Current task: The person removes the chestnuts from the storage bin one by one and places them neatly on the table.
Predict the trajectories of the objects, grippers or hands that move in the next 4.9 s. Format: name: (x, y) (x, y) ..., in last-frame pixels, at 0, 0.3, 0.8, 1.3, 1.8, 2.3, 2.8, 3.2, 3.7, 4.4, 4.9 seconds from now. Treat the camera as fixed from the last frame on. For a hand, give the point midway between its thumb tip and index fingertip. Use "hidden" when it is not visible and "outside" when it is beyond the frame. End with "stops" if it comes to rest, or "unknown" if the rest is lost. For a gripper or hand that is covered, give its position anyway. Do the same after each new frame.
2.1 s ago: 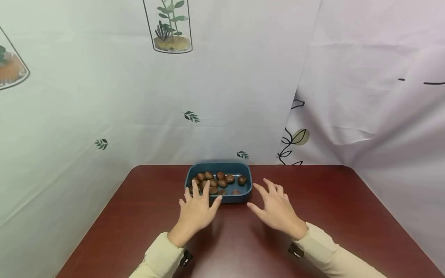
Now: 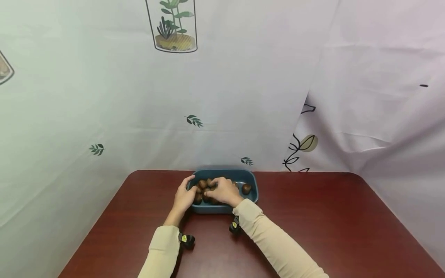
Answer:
brown chestnut: (207, 193) (207, 193) (206, 192) (205, 192) (204, 192) (207, 190) (216, 192) (227, 194) (247, 198) (260, 202) (267, 207)
right hand: (203, 191) (200, 192) (199, 194) (198, 193) (196, 196) (199, 191) (209, 194) (220, 197) (240, 200) (254, 204) (262, 210)

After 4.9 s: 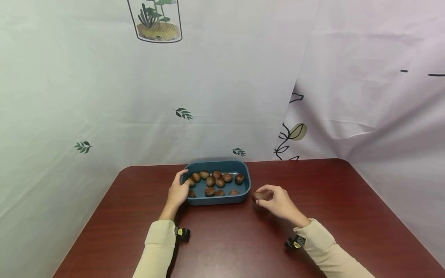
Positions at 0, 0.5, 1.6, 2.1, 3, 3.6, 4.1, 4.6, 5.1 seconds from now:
brown chestnut: (259, 197) (262, 203) (262, 208) stops
right hand: (254, 200) (258, 206) stops

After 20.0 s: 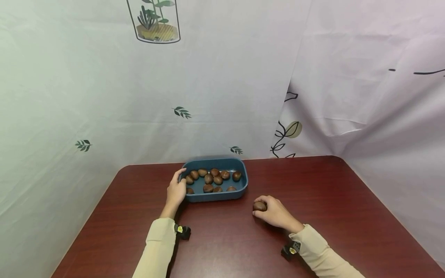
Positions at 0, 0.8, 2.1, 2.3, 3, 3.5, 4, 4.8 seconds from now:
brown chestnut: hidden (259, 206) (259, 205) (259, 205) (260, 205) (261, 203) (269, 190) (244, 187)

